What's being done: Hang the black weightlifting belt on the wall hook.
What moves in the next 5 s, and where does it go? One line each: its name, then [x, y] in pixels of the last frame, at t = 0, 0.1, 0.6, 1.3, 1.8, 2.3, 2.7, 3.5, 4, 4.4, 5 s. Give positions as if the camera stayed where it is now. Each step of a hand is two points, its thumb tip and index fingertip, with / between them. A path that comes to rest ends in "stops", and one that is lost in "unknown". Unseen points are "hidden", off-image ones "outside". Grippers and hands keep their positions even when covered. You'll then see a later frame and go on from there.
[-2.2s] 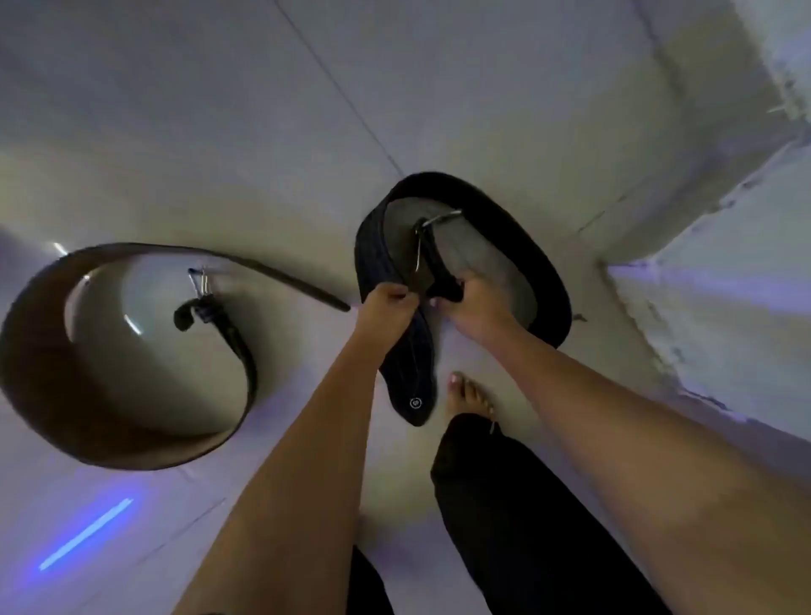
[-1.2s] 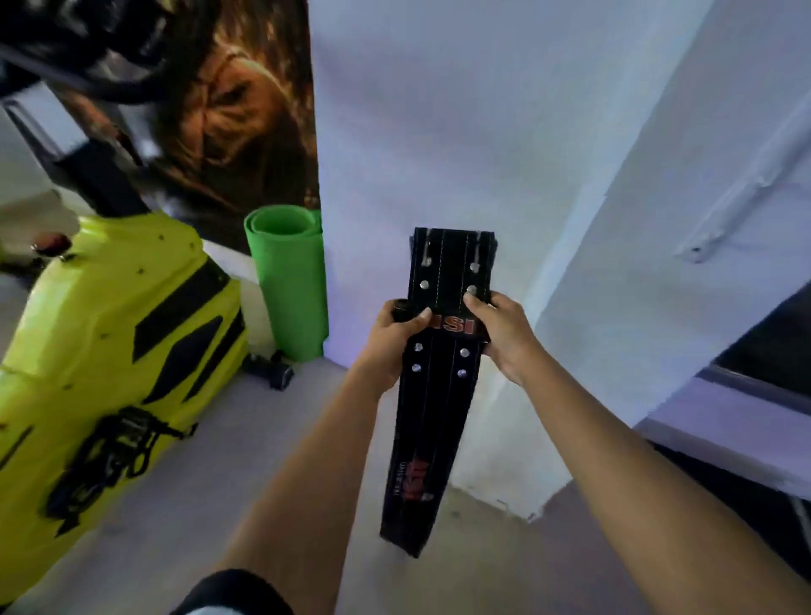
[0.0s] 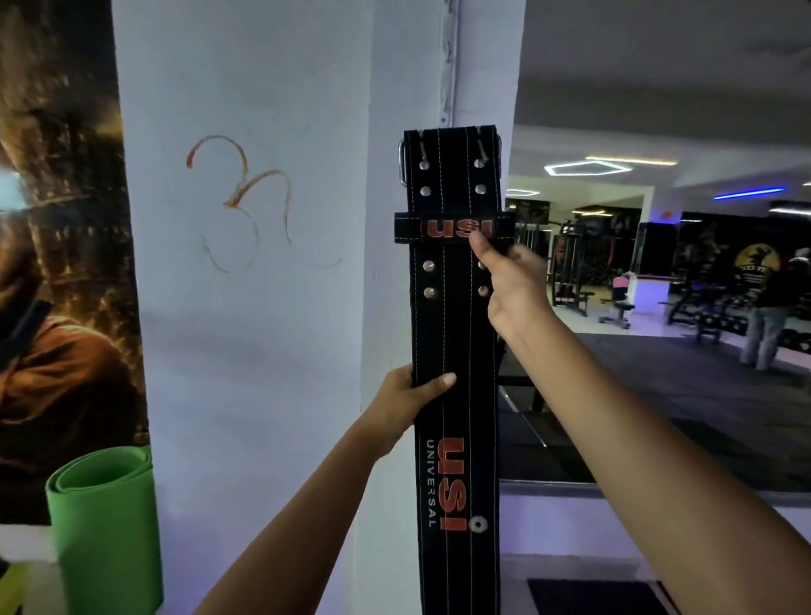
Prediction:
black USI weightlifting belt: [456, 406] [457, 403] [464, 406] [466, 421] [468, 441] [463, 441] [462, 440] [457, 440] [450, 432] [451, 443] [434, 393]
left hand: [454, 374]/[455, 371] [455, 335]/[458, 332] [459, 394]/[460, 375] [455, 477]/[455, 465] [468, 285]/[478, 292] [454, 267]/[461, 281] [452, 261]/[458, 277] [443, 266]/[453, 274] [430, 279]/[452, 264] [405, 212]/[422, 220] [394, 177]/[416, 187]
right hand: [468, 235]/[480, 243] [471, 237]/[482, 243] [489, 242]/[501, 244] [496, 252]/[516, 263] [498, 293]/[503, 299] [484, 478]/[470, 465] [484, 491]/[478, 472] [477, 325]/[466, 329] [480, 237]/[478, 241] [465, 271]/[460, 270] [487, 162]/[463, 178]

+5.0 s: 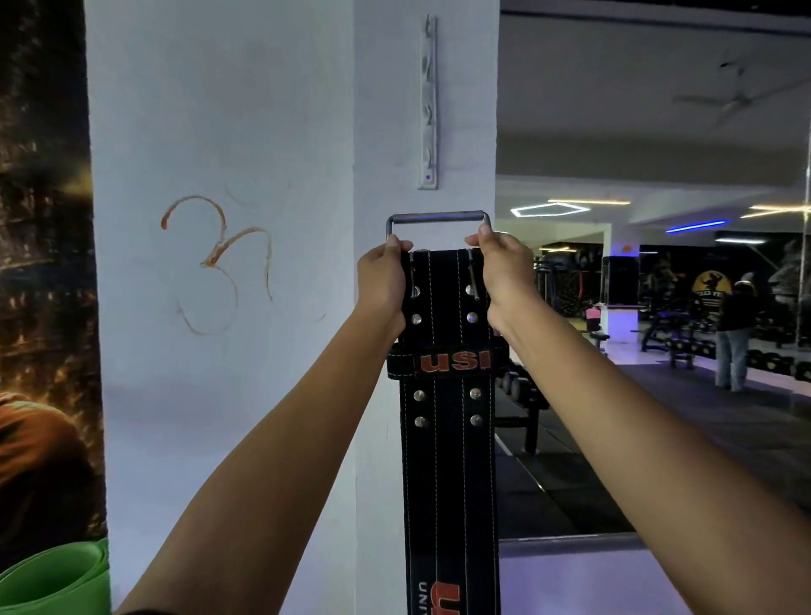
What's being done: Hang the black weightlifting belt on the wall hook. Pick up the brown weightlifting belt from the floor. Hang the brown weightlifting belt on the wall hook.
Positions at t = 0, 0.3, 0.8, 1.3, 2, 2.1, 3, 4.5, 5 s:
black USI weightlifting belt: [450, 476] [429, 391] [429, 309] [432, 313] [425, 368] stops
left hand: [390, 239]/[414, 249] [396, 196]/[415, 206] [401, 164]/[404, 168] [401, 172]/[411, 193] [412, 293]/[392, 293] [407, 324]/[391, 324] outside outside outside
right hand: [488, 222]/[463, 238] [476, 189]/[460, 200] [458, 155]/[445, 168] [457, 169]/[447, 186] [457, 297]/[464, 311] [452, 328]/[456, 339] outside outside outside

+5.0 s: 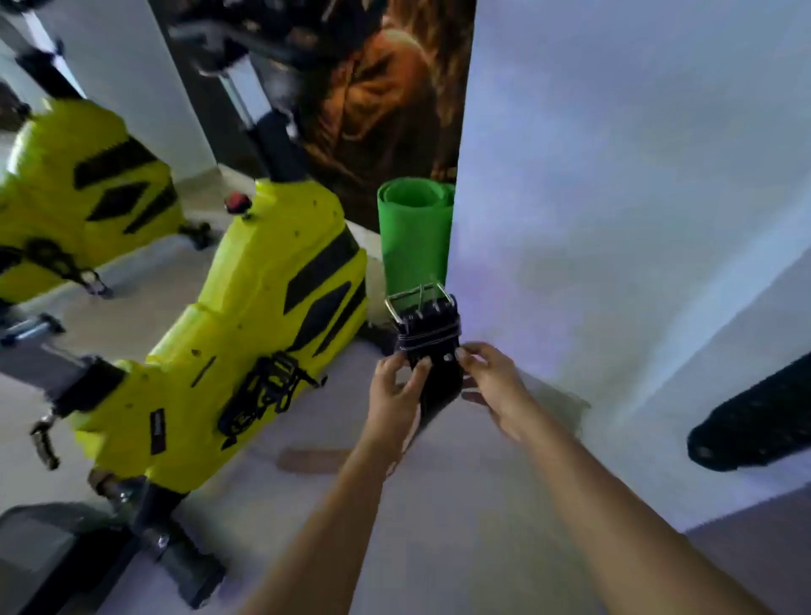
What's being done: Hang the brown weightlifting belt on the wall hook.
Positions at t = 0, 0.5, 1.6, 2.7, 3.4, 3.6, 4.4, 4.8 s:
left hand: [431, 359]/[432, 357] outside unknown
right hand: [455, 352]/[450, 353] outside unknown

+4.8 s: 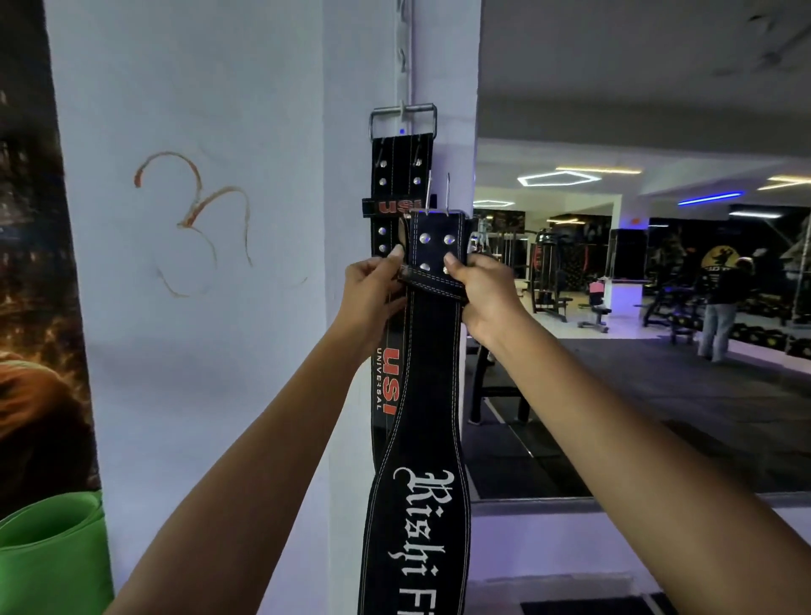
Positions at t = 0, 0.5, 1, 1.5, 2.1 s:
brown-lined Rishi Fitness weightlifting belt: [422, 457] [431, 438] [398, 371] [389, 283] [402, 248]
left hand: [400, 247]/[397, 263] [390, 193]/[410, 209] [372, 147]/[382, 168] [373, 80]/[378, 104] [385, 51]/[383, 65]
right hand: [440, 261]/[436, 261] [431, 253]/[427, 251] [419, 147]/[409, 159] [413, 86]/[405, 103] [420, 53]/[415, 67]

